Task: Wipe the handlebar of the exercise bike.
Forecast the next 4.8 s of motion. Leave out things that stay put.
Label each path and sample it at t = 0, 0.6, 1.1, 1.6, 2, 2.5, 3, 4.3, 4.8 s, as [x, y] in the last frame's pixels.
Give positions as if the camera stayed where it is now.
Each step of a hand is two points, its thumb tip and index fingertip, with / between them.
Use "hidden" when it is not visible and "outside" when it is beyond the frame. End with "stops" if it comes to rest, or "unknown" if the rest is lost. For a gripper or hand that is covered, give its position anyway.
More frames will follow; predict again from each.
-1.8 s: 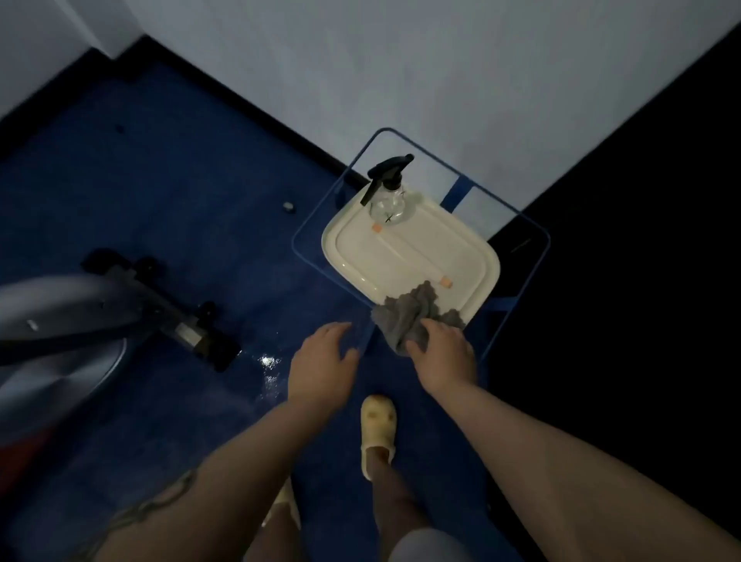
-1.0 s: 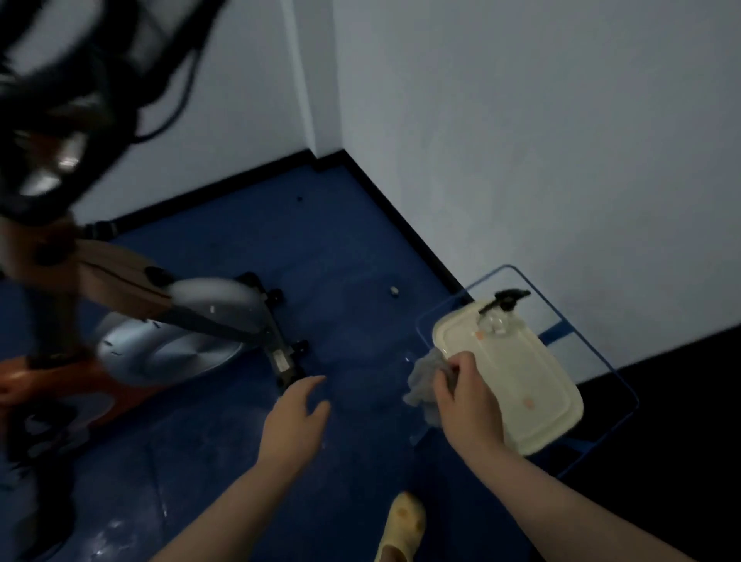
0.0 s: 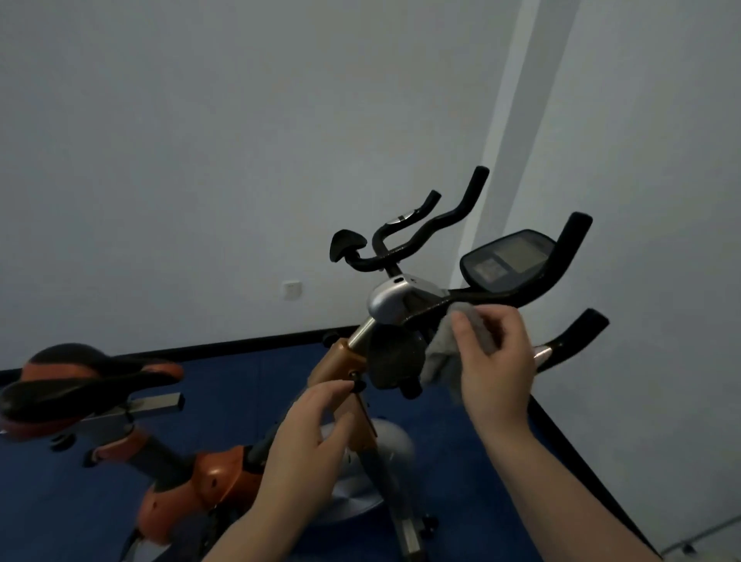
gray rag: [448, 348] [408, 332] [400, 338] [400, 335] [403, 335] [447, 352] [433, 329] [571, 324] [572, 323]
left hand: [350, 413]/[361, 385] [350, 350]/[359, 331] [365, 334]/[377, 322] [382, 327]/[392, 325] [382, 331]/[387, 328] [411, 315]/[415, 317] [407, 315]/[411, 320] [459, 333]/[464, 333] [461, 333]/[465, 335]
right hand: [457, 315]/[466, 314] [373, 366]/[380, 346] [366, 369]/[373, 366] [399, 331]/[411, 333] [406, 326]/[415, 327] [439, 356]/[446, 328] [424, 325]/[434, 332] [559, 308]/[571, 315] [589, 320]/[619, 314]

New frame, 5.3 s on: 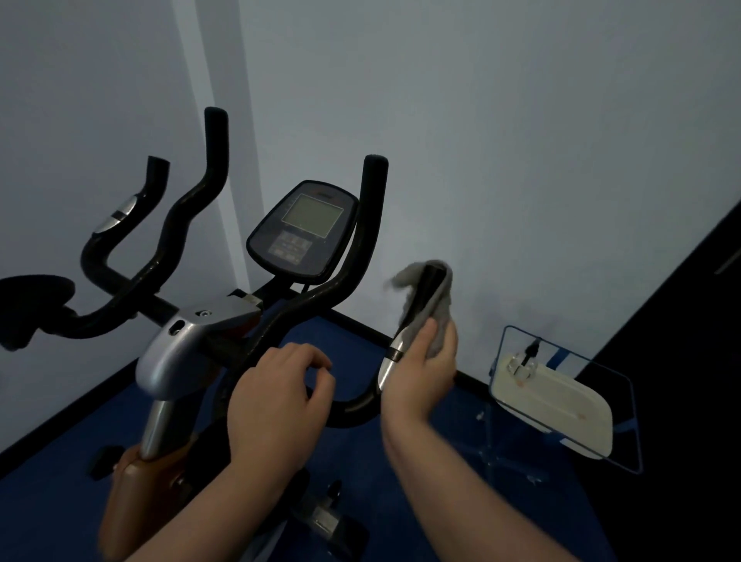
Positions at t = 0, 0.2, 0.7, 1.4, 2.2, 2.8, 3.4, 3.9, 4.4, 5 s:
gray rag: [428, 304] [425, 304] [339, 415] [290, 395] [248, 334] [221, 369] [275, 307] [254, 339] [317, 276] [356, 260]
left hand: [325, 370]/[328, 371] [324, 369]/[329, 370] [250, 401]/[264, 389] [229, 400]/[236, 386] [202, 406]/[206, 395] [185, 409]/[208, 414] [187, 412]/[212, 398] [230, 361]/[239, 343] [273, 279]/[288, 276] [309, 277]/[311, 295]
right hand: [434, 320]/[435, 307] [397, 318]/[414, 292] [331, 414]/[340, 397] [289, 405]/[295, 378] [247, 355]/[237, 337] [218, 374]/[217, 368] [263, 302]/[268, 297] [261, 333]/[250, 326] [311, 278]/[317, 275] [350, 226]/[356, 223]

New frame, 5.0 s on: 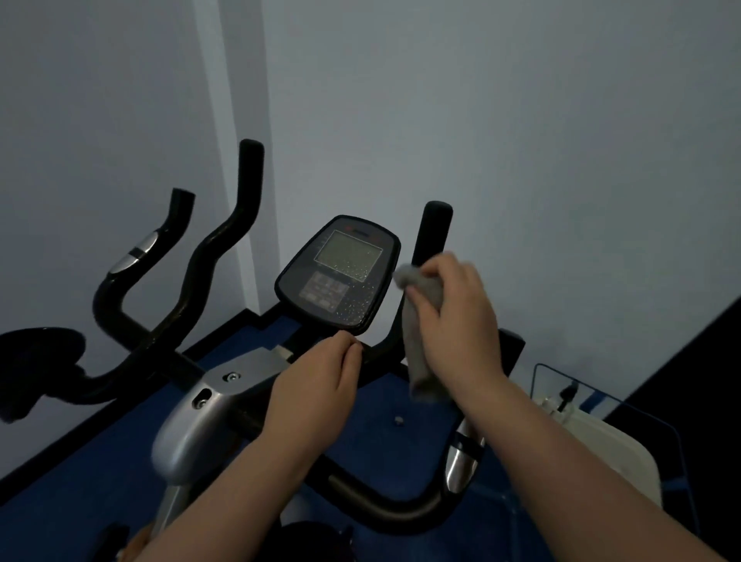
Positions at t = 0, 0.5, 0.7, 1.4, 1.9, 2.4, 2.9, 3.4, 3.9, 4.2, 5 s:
gray rag: [416, 324] [434, 245] [426, 273] [468, 234] [433, 278] [399, 294] [371, 368] [375, 376] [307, 404] [317, 376] [231, 422]
left hand: [359, 342]/[358, 361] [359, 345]/[358, 369] [360, 344]/[357, 369] [357, 343]/[354, 370] [357, 345]/[352, 374] [354, 346]/[350, 369] [302, 400]/[312, 374] [241, 456]/[263, 443] [223, 465]/[251, 450] [220, 478]/[244, 468] [225, 488]/[248, 484]
right hand: [409, 284]/[416, 281] [445, 222]/[453, 226] [441, 249]/[448, 256] [446, 193]/[432, 189] [441, 254]/[448, 260] [398, 291]/[405, 292] [360, 348]/[352, 337] [358, 330]/[356, 320] [287, 410]/[284, 391] [276, 359]/[261, 349] [217, 438]/[215, 432]

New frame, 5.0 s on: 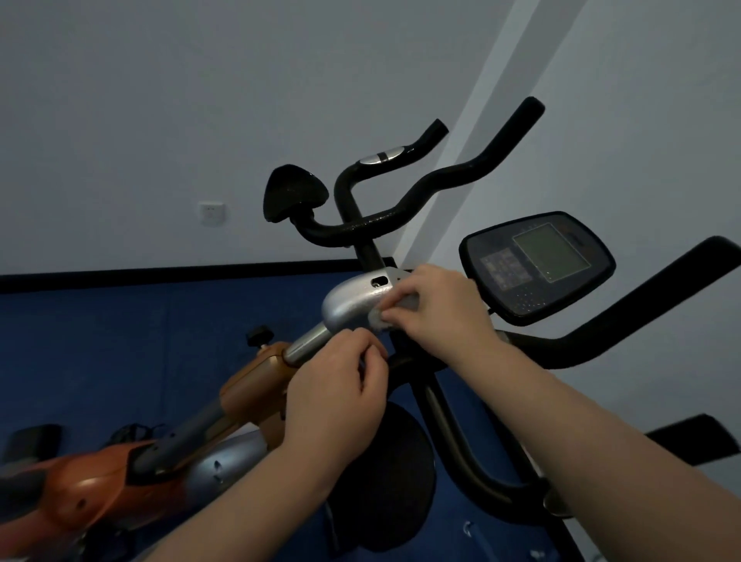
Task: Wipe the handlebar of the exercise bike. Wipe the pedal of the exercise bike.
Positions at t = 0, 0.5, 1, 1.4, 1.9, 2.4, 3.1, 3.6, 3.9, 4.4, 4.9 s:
gray rag: [394, 311] [465, 309] [465, 430] [473, 476] [557, 484] outside outside outside outside outside outside
left hand: [374, 347]/[387, 358] [376, 348]/[394, 357] [417, 397]/[428, 390] [442, 408]/[464, 412] [437, 433]/[462, 427] outside/[344, 534] unknown
right hand: [379, 314]/[379, 309] [466, 291]/[465, 274] [449, 428]/[457, 412] [501, 494]/[480, 470] [537, 514]/[528, 489] outside outside outside outside outside outside

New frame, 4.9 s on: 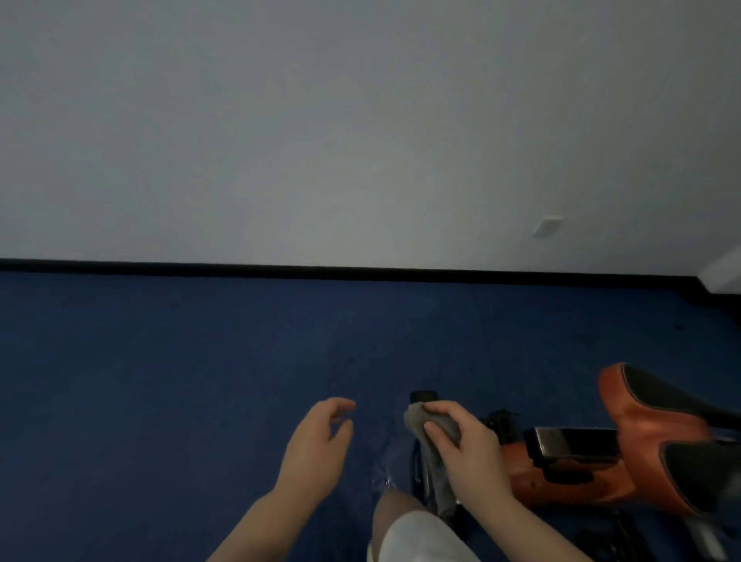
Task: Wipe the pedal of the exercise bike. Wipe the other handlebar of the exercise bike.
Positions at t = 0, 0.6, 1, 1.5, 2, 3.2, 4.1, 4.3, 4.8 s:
gray rag: [426, 438] [468, 273] [534, 233] [602, 218] [707, 253] outside outside outside outside
left hand: [347, 419]/[355, 401] [427, 251]/[436, 243] [498, 217]/[508, 213] [568, 194]/[585, 188] [643, 218]/[667, 212] outside outside outside outside
right hand: [425, 425]/[420, 411] [470, 267]/[469, 257] [539, 226]/[542, 220] [607, 219]/[616, 211] [708, 254]/[733, 250] outside outside outside outside

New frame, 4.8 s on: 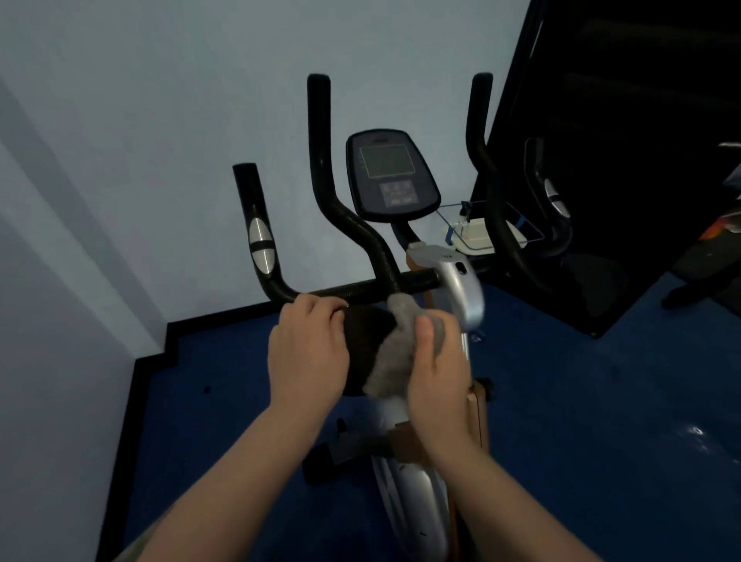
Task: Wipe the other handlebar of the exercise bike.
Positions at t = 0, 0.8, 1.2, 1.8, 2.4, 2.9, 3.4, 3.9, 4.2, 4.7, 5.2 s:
gray rag: [397, 344] [380, 256] [374, 255] [351, 226] [332, 208] [320, 173] [312, 91] [321, 108] [326, 119] [336, 175] [314, 111]
left hand: [337, 309]/[345, 303] [360, 285]/[360, 273] [355, 287]/[362, 279] [348, 271]/[354, 265] [270, 169]/[265, 162] [266, 166]/[268, 165] stops
right hand: [425, 317]/[410, 321] [369, 258]/[377, 253] [364, 249]/[372, 243] [348, 233]/[350, 220] [322, 203]/[331, 193] [310, 145]/[326, 145] [304, 75]/[304, 60] [324, 94]/[329, 72] [331, 99]/[330, 87] [338, 163]/[329, 173] [318, 148]/[307, 143]

